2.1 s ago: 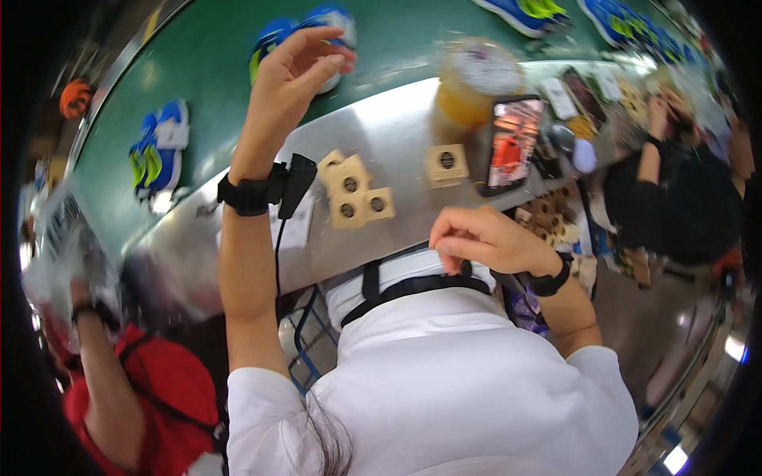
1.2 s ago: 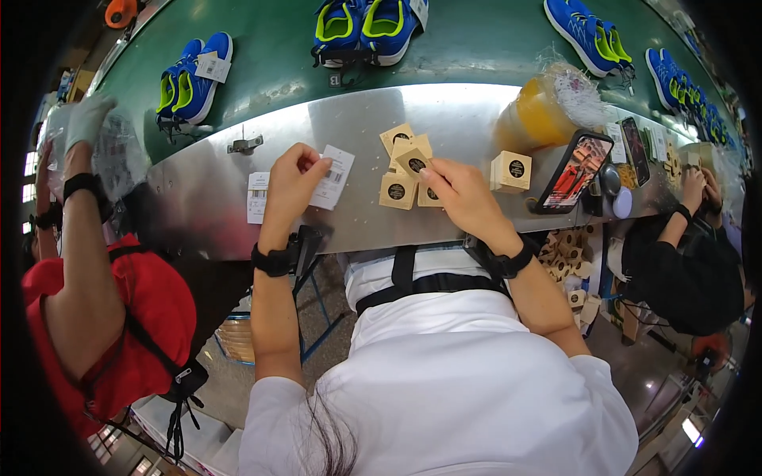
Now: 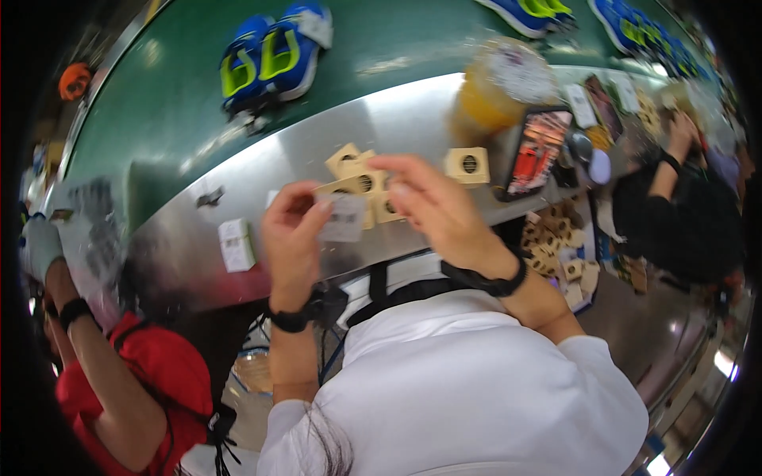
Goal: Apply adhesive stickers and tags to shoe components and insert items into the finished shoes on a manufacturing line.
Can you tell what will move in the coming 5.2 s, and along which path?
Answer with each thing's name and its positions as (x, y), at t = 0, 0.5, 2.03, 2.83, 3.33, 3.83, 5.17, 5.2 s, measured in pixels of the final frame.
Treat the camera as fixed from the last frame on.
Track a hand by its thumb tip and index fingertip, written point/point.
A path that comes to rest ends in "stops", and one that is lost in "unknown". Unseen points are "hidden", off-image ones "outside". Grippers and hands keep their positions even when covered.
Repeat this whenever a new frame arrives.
pair of blue and lime sneakers: (530, 14) (530, 14) (530, 14) (407, 2) (347, 32) stops
white barcode tag: (342, 219) (363, 215) hidden (472, 32) (453, 20) (436, 9) (399, 6) (396, 5)
kraft tag with black round logo: (342, 190) (358, 194) hidden hidden hidden hidden hidden hidden
left hand: (325, 205)/(318, 186) (347, 206)/(345, 196) (329, 111)/(328, 101) (367, 9)/(368, 1) outside outside outside outside
right hand: (395, 190)/(373, 168) (384, 206)/(371, 184) (566, 2)/(567, 5) (419, 11)/(432, 14) outside outside outside outside

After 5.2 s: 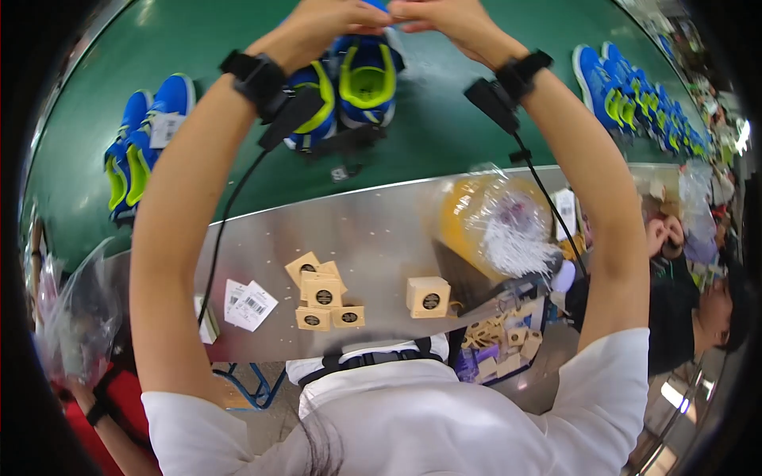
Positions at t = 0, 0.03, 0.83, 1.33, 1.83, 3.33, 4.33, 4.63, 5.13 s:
white barcode tag: (394, 45) (392, 44) (266, 92) stops
white barcode tag: (252, 306) (252, 306) hidden hidden (248, 305) (330, 359) (342, 340) (440, 300) (604, 144)
kraft tag with black round logo: hidden hidden hidden hidden hidden (334, 331) (400, 331) (479, 240) hidden
left hand: (385, 18)/outside (377, 19)/outside (473, 252)/(517, 167) (461, 238)/(487, 166) (257, 293)/(236, 279) (317, 330)/(312, 298) (386, 360)/(398, 367) (427, 300)/(433, 304) (296, 241)/(294, 231)
right hand: (393, 8)/outside (386, 8)/outside (494, 205)/(487, 187) (591, 406)/(593, 386) (361, 305)/(363, 286) (388, 370)/(372, 357) (431, 341)/(425, 324) (510, 205)/(499, 192) (617, 108)/(619, 107)

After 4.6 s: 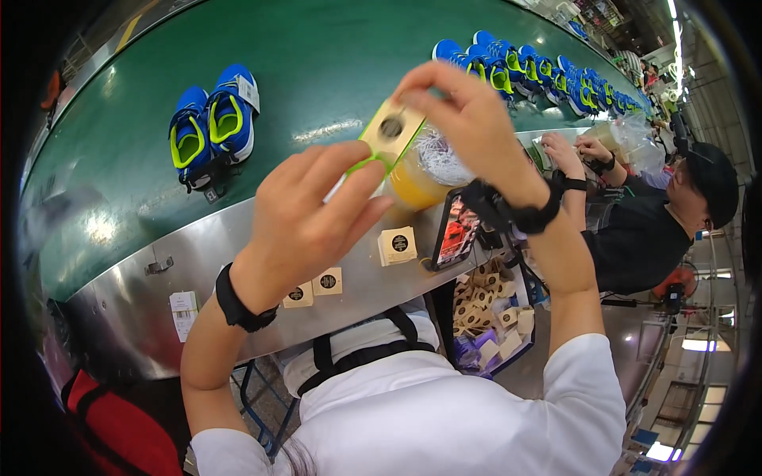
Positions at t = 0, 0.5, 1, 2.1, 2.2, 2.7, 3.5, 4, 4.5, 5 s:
pair of blue and lime sneakers: (467, 62) (467, 62) (398, 68) (328, 105) stops
white barcode tag: (371, 162) (518, 109) hidden (383, 86) (379, 85) (361, 64) (348, 66) (337, 73) (315, 81) (315, 81)
left hand: (371, 195)/(370, 173) (266, 209)/(264, 194) (269, 179)/(270, 163) (361, 68)/(363, 67) (359, 64)/(360, 63) (352, 53)/(353, 59) (339, 56)/(333, 43) (321, 60)/(316, 48) (336, 78)/(355, 47) (439, 150)/(446, 111)
right hand: (407, 105)/(398, 103) (518, 76)/(521, 75) (418, 82)/(429, 80) (378, 69)/(374, 68) (373, 68)/(369, 68) (364, 51)/(360, 50) (348, 44)/(343, 44) (327, 49)/(328, 48) (383, 91)/(379, 87) (471, 61)/(463, 66)

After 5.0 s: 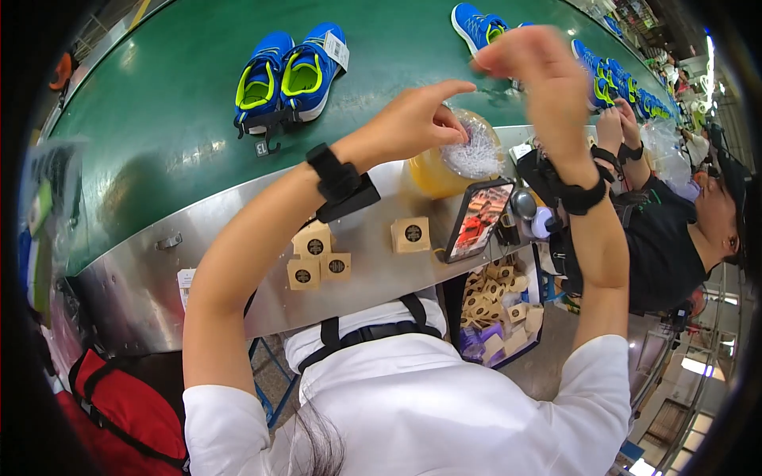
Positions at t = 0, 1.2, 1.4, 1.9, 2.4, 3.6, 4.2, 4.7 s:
pair of blue and lime sneakers: (482, 30) (482, 30) (482, 30) (482, 30) (482, 30) (482, 30) (438, 43) (338, 52)
white barcode tag: hidden (228, 262) (225, 267) (312, 315) (316, 283) (431, 178) (607, 203) (511, 59)
kraft tag with black round logo: (336, 267) (336, 272) (333, 283) (330, 296) (311, 260) (417, 144) (628, 183) hidden
left hand: (464, 135)/(473, 92) (225, 249)/(227, 259) (221, 259)/(222, 261) (300, 301)/(299, 289) (308, 274)/(298, 261) (394, 194)/(397, 170) (469, 64)/(462, 50) (343, 94)/(342, 76)
right hand: (506, 38)/(497, 42) (345, 275)/(352, 271) (339, 286)/(347, 282) (356, 310)/(347, 322) (355, 279)/(329, 261) (449, 109)/(437, 97) (663, 176)/(670, 152) (501, 18)/(498, 14)

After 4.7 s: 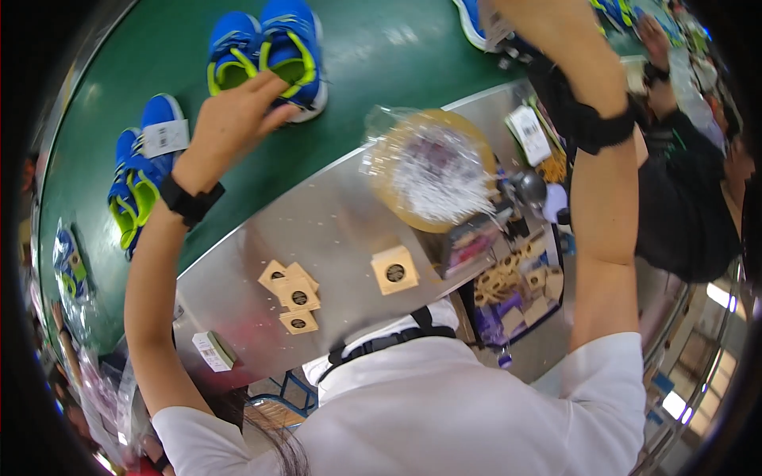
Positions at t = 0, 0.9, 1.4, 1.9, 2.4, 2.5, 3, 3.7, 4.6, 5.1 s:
pair of blue and lime sneakers: (268, 59) (232, 107) stops
white barcode tag: (494, 24) (287, 73) (279, 66) (269, 58) (268, 57) (264, 60) (246, 78) (212, 92) stops
stack of white barcode tags: hidden hidden hidden hidden hidden hidden (588, 80) (582, 85) (595, 69) (270, 298)
left hand: (288, 110)/(281, 88) (249, 48)/(251, 47) (227, 50)/(227, 44) (206, 37)/(221, 31) (219, 42)/(199, 17) (216, 43)/(196, 20) (200, 66)/(183, 40) (181, 78)/(180, 56) (153, 90)/(153, 73) (317, 340)/(327, 222)
right hand: outside (269, 48)/(261, 47) (253, 37)/(253, 25) (236, 19)/(237, 17) (221, 26)/(228, 17) (218, 29)/(225, 19) (206, 62)/(213, 38) (576, 93)/(592, 79) (588, 71)/(606, 68) (327, 324)/(311, 274)

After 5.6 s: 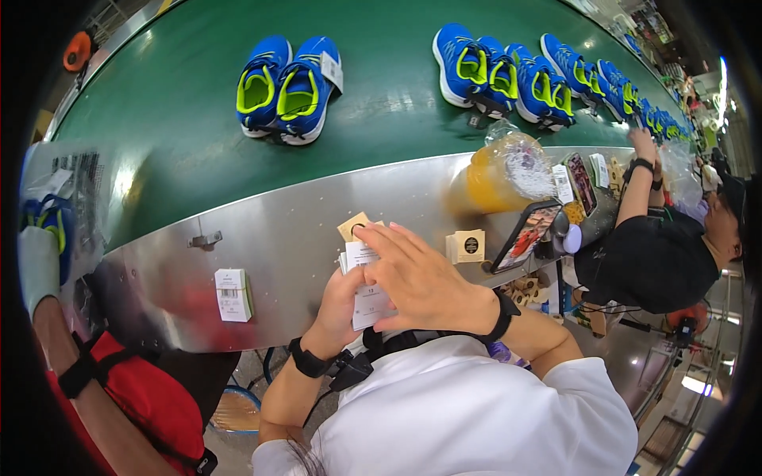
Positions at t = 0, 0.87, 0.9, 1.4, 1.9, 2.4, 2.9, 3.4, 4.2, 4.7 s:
stack of white barcode tags: (367, 286) (313, 259) (313, 259) (306, 250) stops
white barcode tag: hidden hidden hidden (292, 262) (328, 269) (383, 254) (510, 178) (498, 107) (509, 86) (549, 100)
kraft tag with black round logo: hidden hidden hidden (372, 251) (378, 256) (393, 243) (531, 165) (512, 82) (536, 87) (545, 89)
left hand: (366, 269)/(381, 254) (306, 257)/(293, 247) (305, 255)/(291, 246) (287, 241)/(284, 246) (314, 262)/(314, 258) (374, 246)/(372, 235) (525, 159)/(519, 156) (499, 83)/(490, 80) (528, 82)/(528, 72) (514, 116)/(497, 104)
right hand: (382, 323)/(375, 275) (333, 279)/(324, 247) (335, 277)/(327, 244) (388, 261)/(392, 245) (395, 249)/(395, 240) (494, 236)/(483, 223) (556, 118)/(552, 110) (574, 82)/(573, 81) (534, 75)/(529, 69) (547, 75)/(544, 73)

